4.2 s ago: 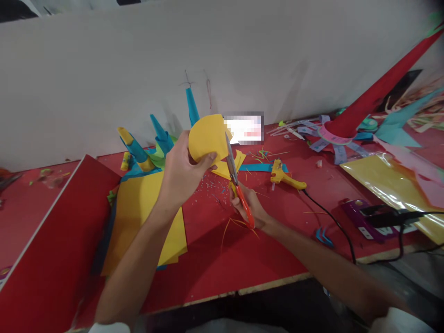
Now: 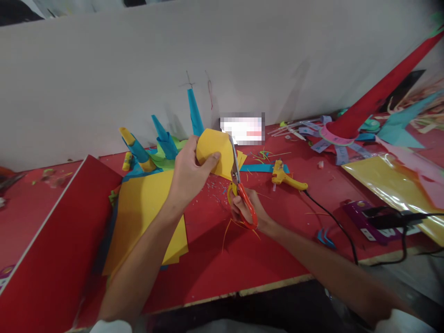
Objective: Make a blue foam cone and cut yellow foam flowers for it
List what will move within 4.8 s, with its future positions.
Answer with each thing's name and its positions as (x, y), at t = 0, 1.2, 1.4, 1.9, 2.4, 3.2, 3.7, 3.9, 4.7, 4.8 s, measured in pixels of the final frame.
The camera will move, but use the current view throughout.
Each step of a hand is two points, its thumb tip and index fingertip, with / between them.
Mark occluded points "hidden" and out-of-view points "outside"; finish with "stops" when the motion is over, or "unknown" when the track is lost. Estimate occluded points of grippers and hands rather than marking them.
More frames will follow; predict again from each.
yellow foam flower cutout: hidden (201, 143) (199, 142) (194, 140) (187, 136) (214, 158) (232, 178) (233, 182) (225, 182) (224, 185)
scissors with orange and yellow handles: (236, 178) (230, 183) (229, 183) (227, 185) (226, 184) (207, 209) stops
right hand: (233, 196)/(236, 204) (232, 203)/(227, 207) (232, 205)/(227, 209) (230, 206)/(230, 210) (224, 201)/(232, 207) (238, 186)/(225, 186) (245, 173)/(229, 181) (244, 176)/(230, 176) (238, 185)/(229, 175) (235, 186)/(228, 178)

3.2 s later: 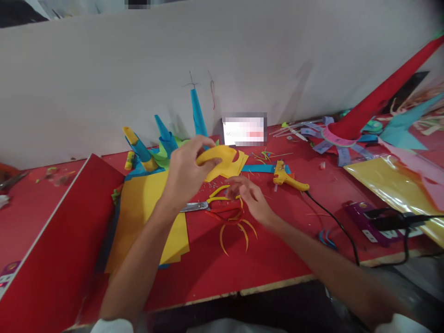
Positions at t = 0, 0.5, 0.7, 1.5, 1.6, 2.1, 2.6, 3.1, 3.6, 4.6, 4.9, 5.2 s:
yellow foam flower cutout: (217, 157) (234, 178) (235, 181) (227, 181) (226, 184) (227, 182) (238, 170) (229, 169) (237, 181) (232, 169) (236, 175) (233, 176)
left hand: (216, 158)/(213, 152) (238, 192)/(243, 169) (247, 202)/(247, 175) (237, 182)/(233, 178) (238, 174)/(227, 176) (234, 160)/(234, 165) (229, 172)/(232, 173) (227, 172)/(220, 179) (237, 178)/(229, 180) (218, 161)/(213, 159) (238, 174)/(238, 176) (222, 159)/(223, 159)
right hand: (240, 185)/(227, 185) (247, 173)/(231, 181) (246, 176)/(232, 176) (240, 184)/(231, 174) (237, 186)/(230, 178) (236, 184)/(236, 192) (245, 174)/(246, 180) (247, 170)/(247, 174) (240, 178)/(231, 178) (246, 172)/(240, 172) (248, 174)/(234, 176) (237, 181)/(233, 175)

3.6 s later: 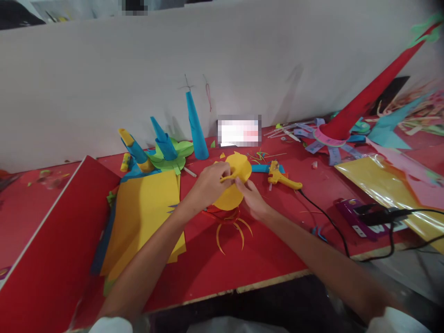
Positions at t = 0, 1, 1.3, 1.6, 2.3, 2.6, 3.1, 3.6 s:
yellow foam flower cutout: (232, 181) (227, 170) (230, 175) (228, 176) (218, 173) (222, 178) (219, 158) (210, 148)
left hand: (232, 178)/(223, 180) (213, 161)/(208, 160) (232, 174)/(233, 176) (217, 160)/(218, 160) (214, 163)/(224, 161) (225, 167)/(227, 154) (220, 158)/(213, 162) (210, 150)/(205, 154)
right hand: (235, 178)/(226, 179) (240, 172)/(235, 173) (242, 174)/(229, 176) (232, 181)/(228, 175) (240, 176)/(235, 166) (228, 181)/(233, 185) (219, 197)/(218, 197) (216, 210)/(213, 201)

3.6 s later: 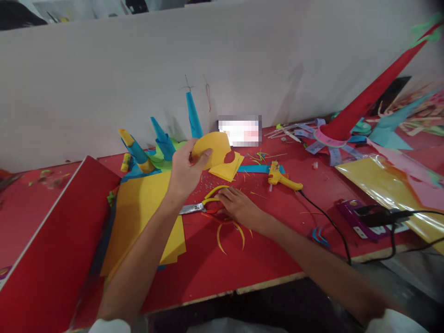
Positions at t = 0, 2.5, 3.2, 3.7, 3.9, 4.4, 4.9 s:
yellow foam flower cutout: (211, 148) (205, 142) (203, 144) (202, 146) (202, 146) (206, 155) (210, 156)
scissors with orange and yellow handles: (203, 206) (226, 180) stops
left hand: (211, 150)/(205, 155) (211, 151)/(199, 143) (209, 146)/(196, 136) (208, 145)/(194, 135) (208, 146)/(194, 135) (210, 156)/(205, 137) (211, 155)/(208, 144)
right hand: (216, 211)/(214, 201) (231, 199)/(233, 205) (229, 200)/(234, 206) (229, 202)/(233, 207) (230, 201)/(231, 207) (230, 200)/(228, 204) unknown

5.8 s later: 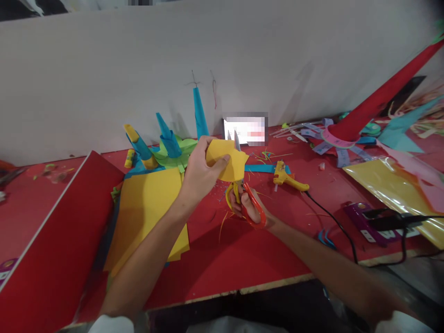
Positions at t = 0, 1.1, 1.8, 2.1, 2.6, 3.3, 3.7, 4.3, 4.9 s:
yellow foam flower cutout: (226, 158) (223, 152) (217, 157) (220, 158) (227, 158) (229, 158) (216, 152) (206, 147) (208, 138)
left hand: (227, 156)/(220, 148) (223, 146)/(213, 140) (213, 149)/(217, 127) (216, 152)/(221, 131) (218, 152)/(224, 136) (225, 153)/(223, 141) (217, 145)/(212, 130) (213, 143)/(202, 121) (217, 147)/(202, 122)
right hand: (243, 194)/(235, 203) (243, 193)/(236, 202) (238, 197)/(232, 204) (239, 197)/(234, 203) (241, 196)/(235, 201) (241, 192)/(236, 200) (240, 198)/(229, 203) (234, 202)/(231, 206) (237, 197)/(233, 203)

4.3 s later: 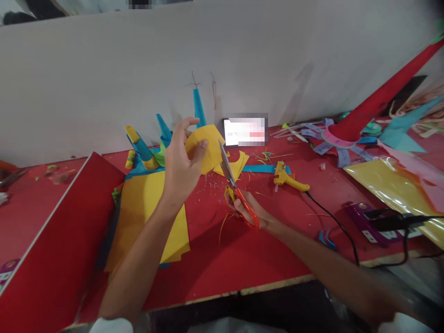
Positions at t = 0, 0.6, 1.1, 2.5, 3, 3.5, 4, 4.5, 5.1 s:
yellow foam flower cutout: (205, 148) (207, 139) (214, 137) (211, 135) (215, 139) (217, 140) (219, 141) (223, 145) (212, 150)
scissors with orange and yellow handles: (231, 183) (235, 180) (236, 180) (237, 178) (236, 179) (238, 177) (239, 176) (239, 175) (235, 180)
left hand: (212, 143)/(201, 122) (216, 147)/(201, 123) (224, 154)/(207, 125) (226, 150)/(208, 138) (226, 154)/(210, 137) (229, 155)/(213, 141) (231, 157)/(215, 142) (235, 158)/(218, 145) (218, 155)/(204, 123)

